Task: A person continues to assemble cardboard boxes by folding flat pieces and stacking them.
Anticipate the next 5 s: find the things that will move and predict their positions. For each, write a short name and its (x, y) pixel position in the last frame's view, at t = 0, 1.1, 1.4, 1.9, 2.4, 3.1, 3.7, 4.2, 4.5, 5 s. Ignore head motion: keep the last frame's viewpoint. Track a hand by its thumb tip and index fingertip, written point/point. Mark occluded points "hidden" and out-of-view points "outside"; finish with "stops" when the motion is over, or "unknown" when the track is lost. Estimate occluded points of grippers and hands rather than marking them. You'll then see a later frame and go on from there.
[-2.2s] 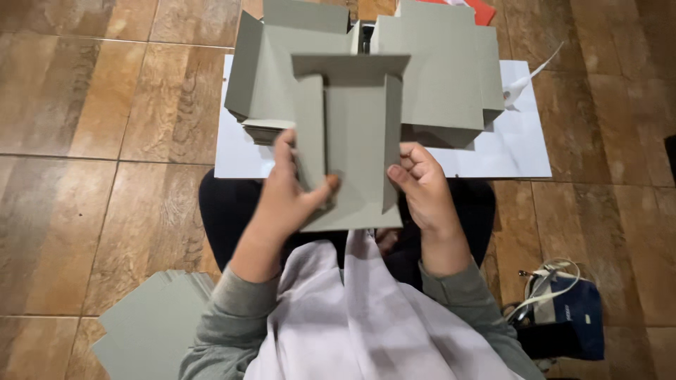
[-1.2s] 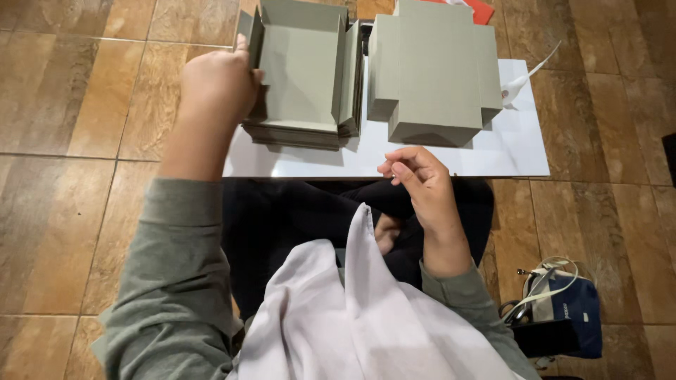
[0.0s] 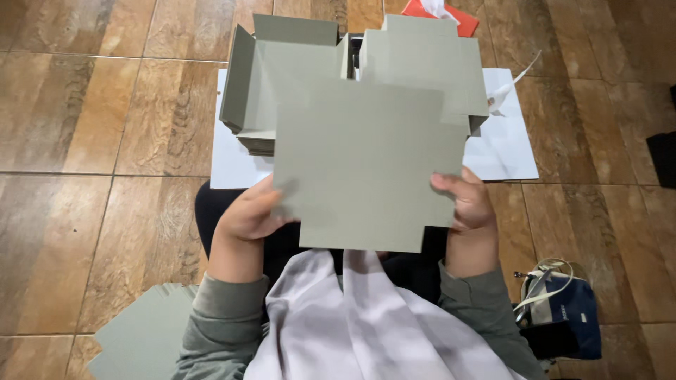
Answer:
grey cardboard box blank: (364, 167) (351, 176) (352, 175) (333, 157) (333, 149) (356, 172) (345, 180) (348, 195) (360, 211) (337, 170)
left hand: (279, 194)/(305, 167) (291, 168)/(335, 158) (320, 164)/(309, 149) (285, 150)/(285, 135) (317, 183)/(291, 147) (308, 180)/(307, 155) (316, 178)/(306, 149) (321, 177)/(317, 173) (338, 188)/(335, 182) (304, 161)/(295, 155)
right hand: (436, 182)/(435, 165) (391, 151)/(394, 145) (387, 157)/(391, 147) (364, 177)/(367, 162) (403, 171)/(408, 156) (405, 172)/(403, 154) (407, 165)/(385, 163) (410, 171)/(383, 159) (400, 160)/(394, 174) (371, 190)/(387, 203)

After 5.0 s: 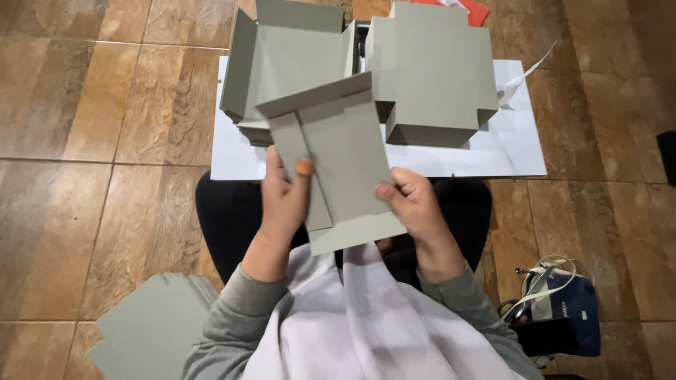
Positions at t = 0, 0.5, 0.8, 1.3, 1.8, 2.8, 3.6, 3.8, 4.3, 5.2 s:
grey cardboard box blank: (338, 166) (316, 114) (282, 69) (293, 73) (287, 72) stops
grey cardboard box blank: (432, 66) (432, 66) (432, 66) (432, 66) (430, 63) (359, 191) (351, 192) (353, 194) (354, 162) (366, 193)
left hand: (304, 156)/(295, 149) (243, 155)/(244, 124) (217, 68)/(227, 73) (245, 88)/(223, 39) (226, 102)/(197, 56) (304, 185)/(307, 172) (315, 160)/(314, 164) (315, 157)/(315, 160) (317, 167)/(313, 170) (238, 181)/(321, 150)
right hand: (373, 186)/(389, 200) (411, 183)/(421, 135) (421, 170)/(420, 144) (427, 145)/(434, 126) (434, 129)/(435, 109) (422, 184)/(418, 162) (387, 164)/(390, 160) (395, 154)/(388, 145) (386, 167)/(390, 156) (453, 149)/(447, 158)

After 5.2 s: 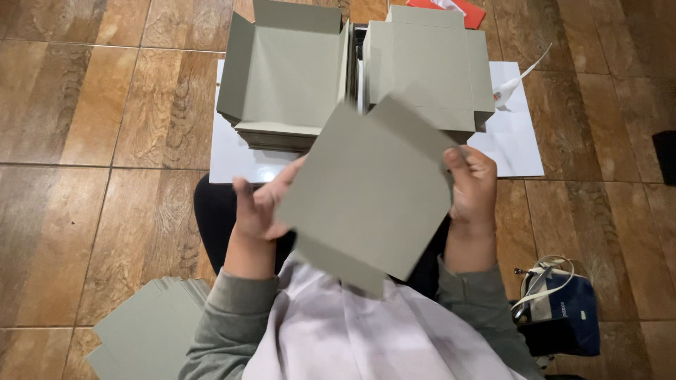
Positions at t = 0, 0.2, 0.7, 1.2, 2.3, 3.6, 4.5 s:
grey cardboard box blank: (365, 193) (366, 203) (363, 179) (359, 199) (310, 102) (290, 70) (290, 70)
left hand: (237, 181)/(321, 150) (315, 195)/(330, 177) (313, 188)/(307, 135) (335, 181)/(332, 169) (234, 146)/(227, 120) (209, 91)/(192, 47) (332, 200)/(332, 177)
right hand: (453, 149)/(447, 158) (434, 148)/(441, 127) (410, 180)/(415, 163) (382, 168)/(390, 159) (405, 174)/(414, 128) (420, 130)/(431, 110) (386, 119)/(451, 62)

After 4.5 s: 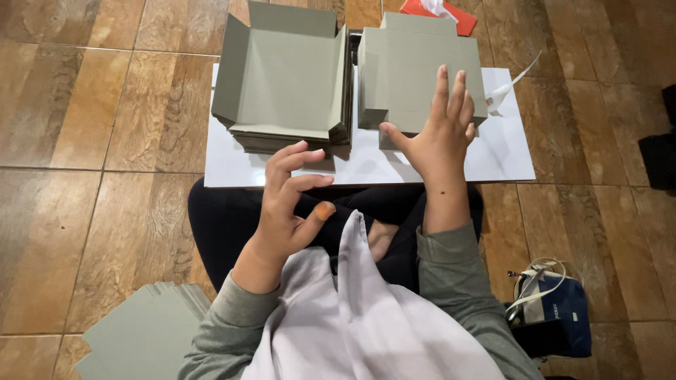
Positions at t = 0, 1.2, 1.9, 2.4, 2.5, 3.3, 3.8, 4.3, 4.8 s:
grey cardboard box blank: (421, 74) (360, 181) (360, 180) (355, 175) (355, 175) (342, 190) (349, 158) (331, 124) (351, 169)
left hand: (329, 205)/(329, 182) (300, 192)/(312, 171) (315, 179)/(321, 189) (305, 184)/(307, 181) (300, 177)/(307, 161) (298, 157)/(299, 170) (311, 179)/(300, 173) (300, 195)/(302, 166) (306, 188)/(308, 164)
right hand: (381, 125)/(445, 70) (421, 190)/(425, 152) (435, 165)/(411, 143) (393, 170)/(394, 160) (390, 170)/(394, 164) (381, 179)/(381, 174) (367, 196)/(408, 140) (475, 193)/(415, 149) (405, 177)/(405, 152)

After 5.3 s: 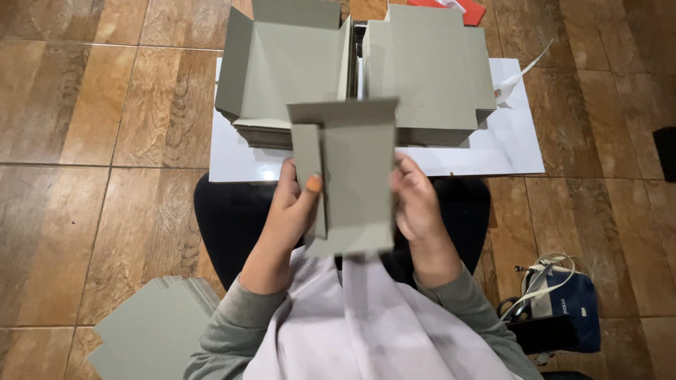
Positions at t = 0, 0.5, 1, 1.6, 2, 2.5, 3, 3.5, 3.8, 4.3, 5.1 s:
grey cardboard box blank: (348, 177) (359, 191) (341, 135) (273, 54) (285, 66) stops
grey cardboard box blank: (429, 68) (429, 68) (429, 68) (429, 68) (429, 68) (429, 68) (440, 71) (464, 112) (397, 170) (365, 158) (358, 199)
left hand: (316, 169)/(321, 162) (330, 179)/(327, 177) (335, 189)/(273, 127) (217, 63)/(207, 86) (234, 77)/(223, 39) (350, 128)/(338, 70) (359, 138)/(349, 68) (347, 173)/(316, 110) (322, 185)/(331, 152) (302, 176)/(312, 165) (321, 171)/(314, 178)
right hand: (392, 168)/(384, 150) (395, 149)/(392, 160) (368, 177)/(374, 183) (396, 181)/(394, 153) (398, 177)/(393, 161) (421, 137)/(436, 110) (449, 131)/(441, 119) (549, 176)/(545, 179) (449, 185)/(473, 166) (452, 163)/(426, 138) (397, 161)/(394, 154)

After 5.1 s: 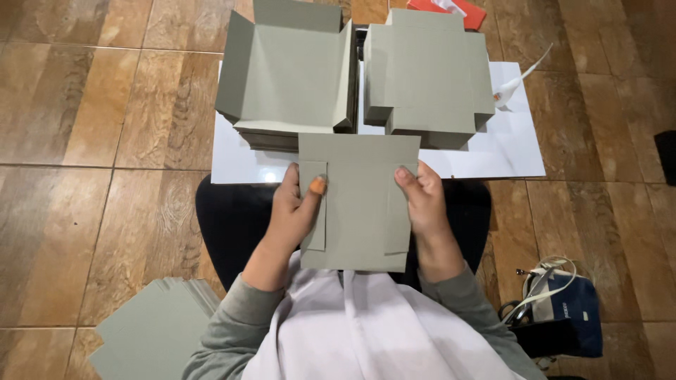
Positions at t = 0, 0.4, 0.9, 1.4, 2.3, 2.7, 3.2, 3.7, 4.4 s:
grey cardboard box blank: (356, 202) (350, 170) (337, 159) (364, 211) (348, 182) (364, 201) (336, 158) (268, 67) (286, 71)
left hand: (320, 173)/(314, 180) (314, 185)/(315, 185) (317, 194)/(297, 166) (313, 202)/(328, 189) (320, 173)/(308, 166) (340, 190)/(331, 182) (317, 180)/(282, 145) (206, 82)/(220, 84) (246, 79)/(230, 15)
right hand: (396, 164)/(393, 158) (388, 172)/(387, 159) (377, 206)/(402, 156) (430, 147)/(426, 142) (405, 169)/(390, 148) (407, 161)/(403, 167) (374, 192)/(380, 197) (408, 181)/(419, 147) (409, 166)/(406, 161)

